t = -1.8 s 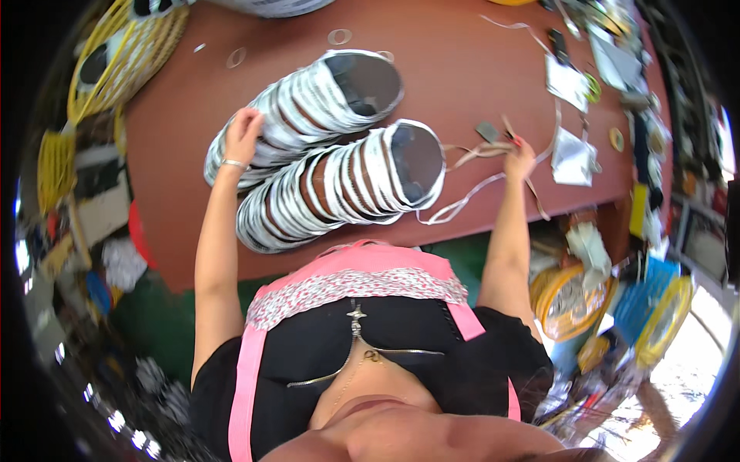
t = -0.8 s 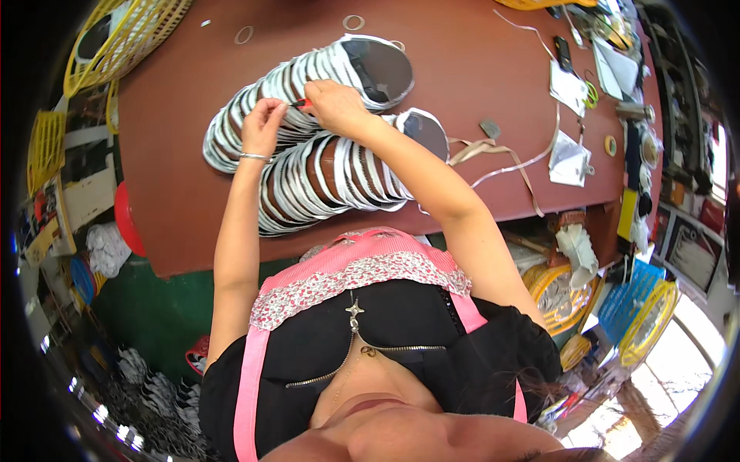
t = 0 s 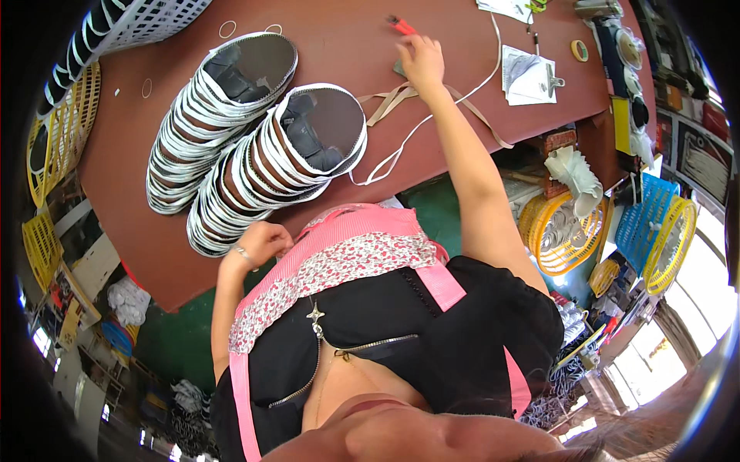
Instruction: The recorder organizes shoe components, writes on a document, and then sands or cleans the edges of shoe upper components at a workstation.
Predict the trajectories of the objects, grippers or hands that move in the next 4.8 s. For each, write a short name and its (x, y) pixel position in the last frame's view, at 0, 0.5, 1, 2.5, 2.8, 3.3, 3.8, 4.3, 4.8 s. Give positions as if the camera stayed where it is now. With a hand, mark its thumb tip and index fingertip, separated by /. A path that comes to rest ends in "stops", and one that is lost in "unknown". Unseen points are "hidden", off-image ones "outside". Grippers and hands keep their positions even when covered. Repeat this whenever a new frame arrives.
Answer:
stack of brown shoe uppers with white edges: (272, 165) (272, 165) (272, 165) (270, 192) (274, 192) (265, 196) (266, 200) stops
long white fabric strip: (445, 110) (441, 108) (447, 123) (279, 101) (273, 89) (239, 95) (234, 89) (237, 94) (244, 96)
left hand: (287, 241)/(286, 243) (320, 221)/(319, 206) (336, 193)/(342, 190) (195, 235)/(212, 231) (215, 235)/(224, 225) (207, 221)/(221, 206) (223, 224)/(237, 208) (226, 222)/(241, 207) (227, 218)/(242, 205)
right hand: (398, 48)/(402, 41) (362, 186)/(362, 178) (362, 198)/(359, 200) (312, 126)/(297, 145) (290, 134)/(279, 150) (269, 150)/(262, 164) (250, 167)/(246, 180) (244, 182)/(241, 194) (242, 199)/(240, 209)

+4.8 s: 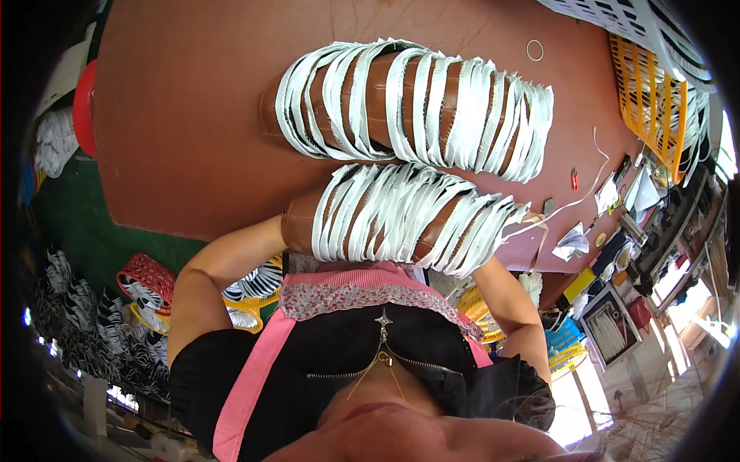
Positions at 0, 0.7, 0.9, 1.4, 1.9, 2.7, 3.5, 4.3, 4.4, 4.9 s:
stack of brown shoe uppers with white edges: (399, 217) (396, 217) (389, 212) (395, 208) (392, 193) (384, 178) (374, 201) stops
long white fabric strip: (561, 209) (570, 213) (573, 212) (554, 240) (504, 256) (214, 201) (243, 153) (229, 109) (236, 110) (236, 108)
left hand: (341, 194)/(359, 187) (275, 174)/(299, 169) (261, 165)/(283, 160) (234, 176)/(255, 171) (428, 216)/(398, 166) (247, 176)/(219, 182) (252, 74)/(268, 83) (282, 92)/(315, 94) (291, 82)/(330, 91) (293, 77)/(331, 88)
right hand: (352, 173)/(333, 175) (358, 153)/(338, 155) (365, 142)/(345, 143) (397, 142)/(375, 142) (405, 185)/(384, 184) (442, 228)/(445, 200) (441, 122)/(449, 56) (443, 98)/(428, 96) (422, 110)/(408, 111) (394, 111)/(378, 115)

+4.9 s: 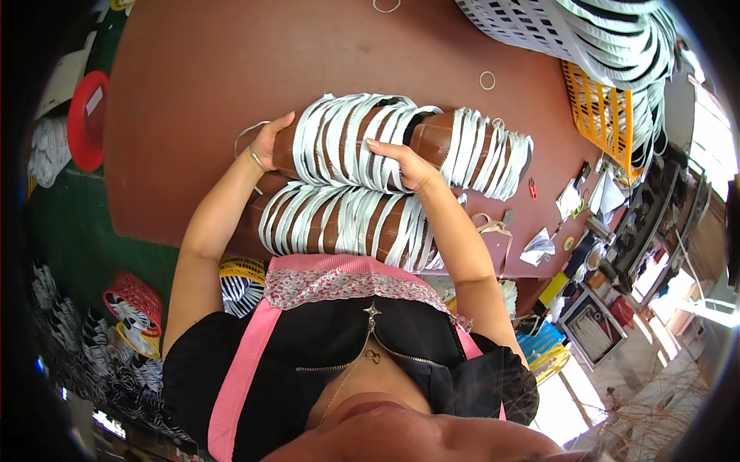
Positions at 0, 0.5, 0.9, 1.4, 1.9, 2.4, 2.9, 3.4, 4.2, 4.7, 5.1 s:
stack of brown shoe uppers with white edges: (391, 144) (399, 144) (400, 142) (437, 153) (442, 143) (436, 148) (444, 159) (452, 158) (494, 174) (513, 196) (513, 196)
long white fabric strip: (243, 134) (246, 129) (245, 137) (433, 156) (404, 108) (380, 99) (464, 224) (469, 225) (488, 164) (464, 182) (471, 196)
left hand: (290, 111)/(320, 121) (282, 107)/(312, 117) (280, 106)/(306, 114) (413, 156)/(432, 126) (395, 121)/(390, 119) (381, 115)/(381, 115) (410, 150)/(409, 146) (388, 142)/(387, 123) (474, 165)/(474, 154) (467, 182)/(463, 173) (475, 183)/(470, 175)
right hand: (370, 141)/(358, 144) (362, 136)/(347, 135) (366, 128)/(348, 132) (458, 158)/(444, 145) (484, 149)/(476, 137) (445, 138)/(430, 142) (452, 154)/(438, 158) (440, 148)/(426, 149) (493, 172)/(488, 163) (426, 198)/(415, 213) (456, 196)/(449, 194)

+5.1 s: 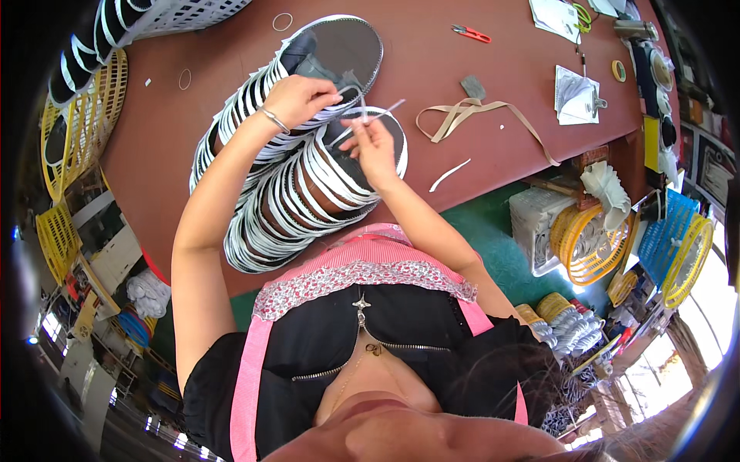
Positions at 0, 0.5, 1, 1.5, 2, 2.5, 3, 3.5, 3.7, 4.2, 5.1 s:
stack of brown shoe uppers with white edges: (280, 95) (280, 95) (280, 95) (280, 95) (280, 95) (301, 116) (319, 98) (319, 98) (319, 98) (319, 98) (303, 107)
stack of brown shoe uppers with white edges: (310, 191) (310, 191) (310, 191) (310, 191) (310, 191) (343, 178) (347, 182) stops
long white fabric strip: (364, 111) (371, 127) (337, 118) (342, 107) (373, 91) (339, 150) (440, 60) (362, 122) (380, 105) (361, 130) (371, 180)
left hand: (334, 101)/(330, 99) (349, 124)/(359, 86) (328, 113)/(327, 108) (333, 107)/(330, 113) (335, 69)/(329, 86) (290, 35)/(290, 57) (391, 89)/(361, 94) (425, 72)/(409, 90) (376, 93)/(376, 92) (360, 113)/(367, 109) (244, 217)/(258, 225)
right hand: (354, 124)/(350, 128) (340, 110)/(329, 113) (355, 119)/(348, 123) (359, 115)/(352, 108) (358, 112)/(348, 135) (433, 217)/(442, 236) (450, 68)/(429, 68) (364, 126)/(357, 121) (368, 130)/(364, 128) (375, 115)/(374, 113) (356, 155)/(355, 101)

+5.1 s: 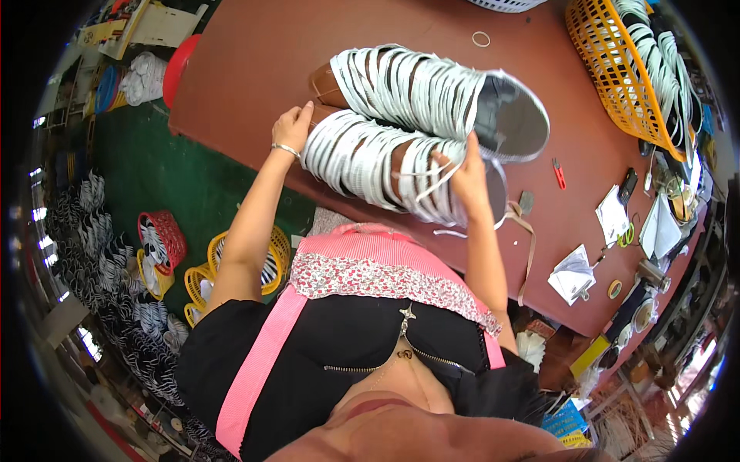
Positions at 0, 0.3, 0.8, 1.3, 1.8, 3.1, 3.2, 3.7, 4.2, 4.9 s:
stack of brown shoe uppers with white edges: (399, 167) (403, 171) (407, 169) (410, 167) (408, 167) (419, 168) (418, 167) (422, 169) (421, 169) (409, 171)
long white fabric strip: (442, 176) (448, 169) (475, 165) stops
left hand: (307, 104)/(303, 122) (297, 137)/(293, 134) (327, 172)/(338, 153) (352, 181)/(363, 163) (371, 183)/(376, 162) (430, 181)/(408, 166) (426, 177)/(406, 167) (413, 175)/(423, 168) (433, 171)/(445, 152) (368, 102)/(357, 92)
right hand: (437, 155)/(469, 128) (457, 148)/(487, 132) (471, 178)/(495, 171) (471, 177)/(493, 171) (469, 176)/(489, 171) (463, 177)/(484, 171) (462, 177)/(482, 171) (457, 183)/(466, 169) (460, 186)/(458, 178) (474, 193)/(472, 188)

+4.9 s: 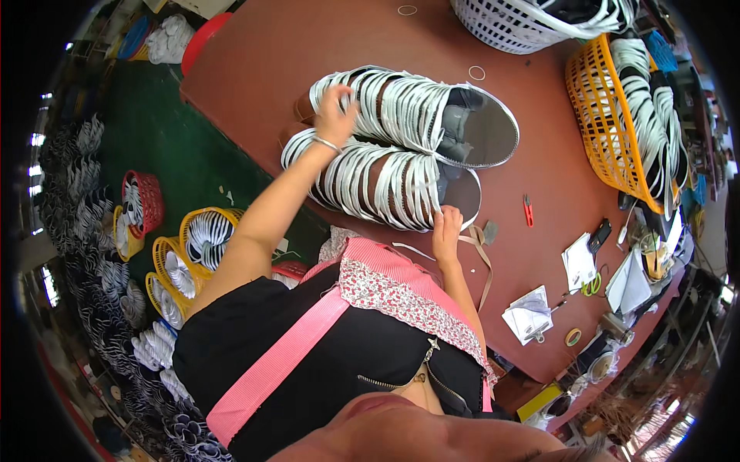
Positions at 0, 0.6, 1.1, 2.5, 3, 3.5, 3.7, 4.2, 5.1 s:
stack of brown shoe uppers with white edges: (410, 113) (417, 123) (420, 124) (415, 120) (417, 116) (419, 116) (418, 115) (427, 115) (409, 95)
stack of brown shoe uppers with white edges: (382, 182) (385, 188) (383, 191) (385, 187) (386, 189) (389, 189) (388, 187) (396, 187) (400, 176)
long white fabric strip: (435, 167) (435, 167) (435, 167) (435, 167) (435, 167) (435, 167) (435, 167) (435, 167) (419, 177)
left hand: (356, 106)/(349, 94) (338, 93)/(334, 80) (359, 89)/(357, 76) (385, 95)/(398, 89) (399, 100)/(413, 87) (410, 108)/(417, 97) (416, 109)/(423, 90) (431, 117)/(432, 108) (422, 110)/(414, 94)
right hand: (438, 215)/(438, 210) (447, 217)/(445, 216) (451, 218)/(446, 219) (445, 215)/(441, 216) (444, 214)/(440, 215) (443, 213)/(440, 214) (443, 212)/(441, 212) (442, 213)/(441, 216) (555, 306)/(553, 307)

